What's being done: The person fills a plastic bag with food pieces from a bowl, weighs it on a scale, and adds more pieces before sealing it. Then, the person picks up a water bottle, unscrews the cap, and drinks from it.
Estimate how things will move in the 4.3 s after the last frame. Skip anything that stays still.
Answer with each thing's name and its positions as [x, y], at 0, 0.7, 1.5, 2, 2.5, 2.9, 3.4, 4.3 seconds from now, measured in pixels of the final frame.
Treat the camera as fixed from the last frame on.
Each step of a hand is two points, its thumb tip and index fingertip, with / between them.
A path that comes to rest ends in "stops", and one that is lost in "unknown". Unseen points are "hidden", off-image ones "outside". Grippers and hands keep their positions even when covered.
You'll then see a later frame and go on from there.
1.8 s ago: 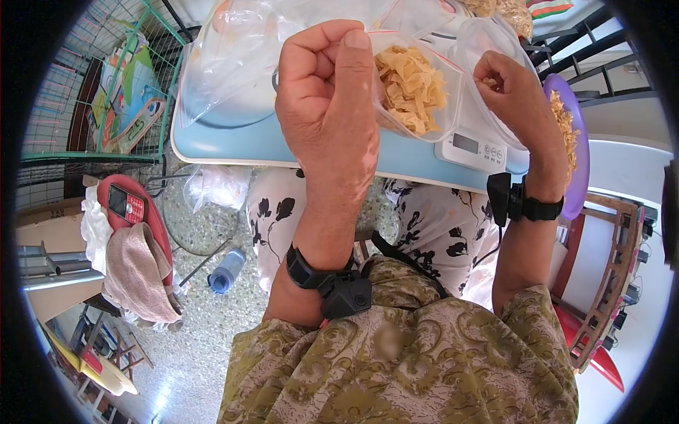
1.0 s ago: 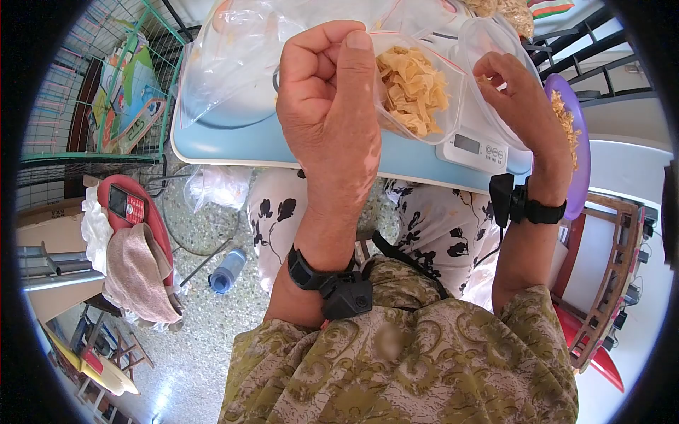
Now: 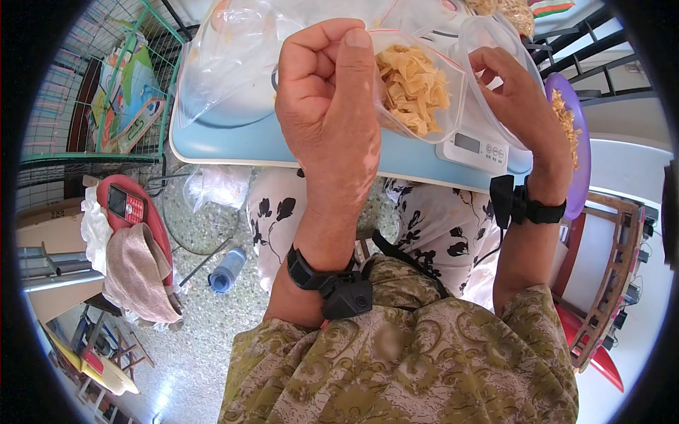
clear zip bag of yellow food pieces: [417, 87] [413, 87] [415, 86] [411, 86] [413, 86] [416, 87] [417, 88] [409, 106]
small handful of yellow food pieces: hidden hidden hidden hidden hidden [514, 62] [551, 60] [393, 74]
right hand: [472, 76]/[473, 67] [472, 78]/[474, 72] [474, 76]/[477, 76] [474, 77]/[477, 77] [476, 78]/[478, 77] [519, 55]/[514, 51] [576, 63]/[561, 47] [424, 87]/[408, 56]

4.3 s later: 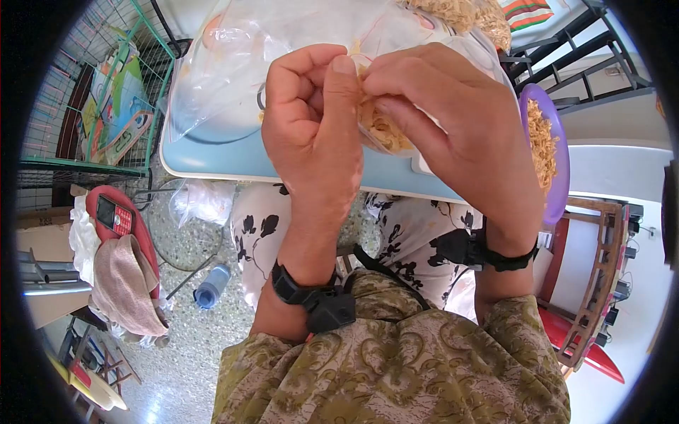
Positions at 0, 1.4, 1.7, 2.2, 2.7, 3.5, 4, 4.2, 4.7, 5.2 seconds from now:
clear zip bag of yellow food pieces: [382, 122] [386, 108] [388, 105] [385, 105] [430, 125] [442, 263] [483, 264] [483, 265] [484, 270] [490, 283]
left hand: [343, 53]/[335, 47] [336, 59]/[325, 54] [336, 53]/[327, 51] [336, 54]/[326, 48] [388, 75]/[373, 61] [423, 220]/[415, 198] [466, 290]/[486, 253] [467, 293]/[478, 257] [465, 291]/[473, 267] [472, 286]/[478, 271]
right hand: [396, 104]/[381, 76] [474, 118]/[484, 111] [459, 103]/[464, 91] [502, 152]/[501, 136] [466, 220]/[467, 194] [447, 282]/[468, 282] [473, 285]/[494, 290] [472, 284]/[492, 286] [468, 291]/[490, 293] [480, 295]/[502, 301]

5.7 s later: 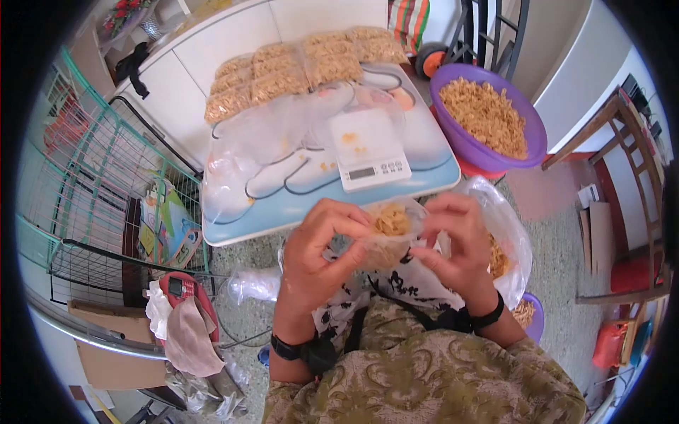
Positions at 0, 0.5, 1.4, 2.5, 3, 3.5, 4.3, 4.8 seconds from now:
clear zip bag of yellow food pieces: [389, 231] [387, 230] [391, 232] [406, 240] [409, 237] [375, 220] [419, 208] [393, 189]
left hand: [369, 240]/[365, 233] [361, 244]/[360, 235] [378, 238]/[371, 227] [398, 229]/[385, 200] [400, 220]/[391, 217] [339, 200]/[336, 195] [357, 258]/[330, 186] [379, 239]/[363, 180]
right hand: [410, 246]/[425, 223] [421, 250]/[405, 187] [408, 207]/[408, 200] [420, 213]/[421, 211] [424, 212]/[423, 209] [414, 266]/[414, 188] [397, 267]/[410, 193] [388, 255]/[390, 185]

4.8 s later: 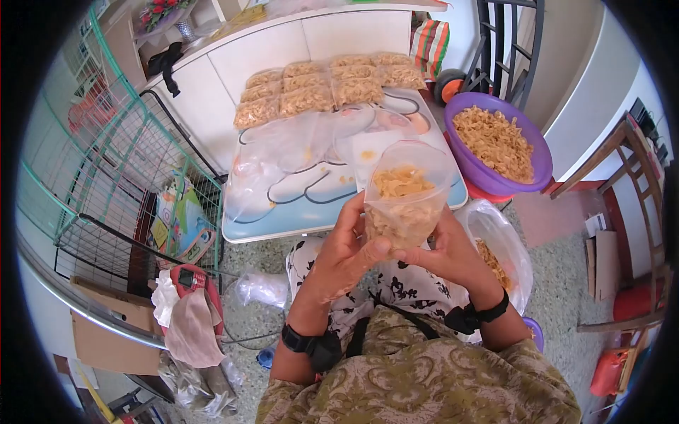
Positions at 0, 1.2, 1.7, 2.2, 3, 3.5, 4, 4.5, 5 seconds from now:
clear zip bag of yellow food pieces: [404, 199] [412, 58] [406, 84] [399, 87] [402, 88] stops
left hand: [390, 238]/[380, 190] [311, 190]/[304, 184] [314, 194]/[308, 188] [316, 195]/[311, 186] [315, 195]/[311, 187] [317, 195]/[310, 187] [317, 193]/[311, 186] [316, 192]/[312, 189] [314, 186]/[312, 190]
right hand: [396, 256]/[403, 197] [428, 74]/[428, 56] [422, 92]/[414, 75] [414, 92]/[402, 77] [419, 90]/[412, 67] [434, 128]/[432, 102] [434, 155]/[431, 135] [425, 160]/[421, 144] [424, 160]/[418, 146]

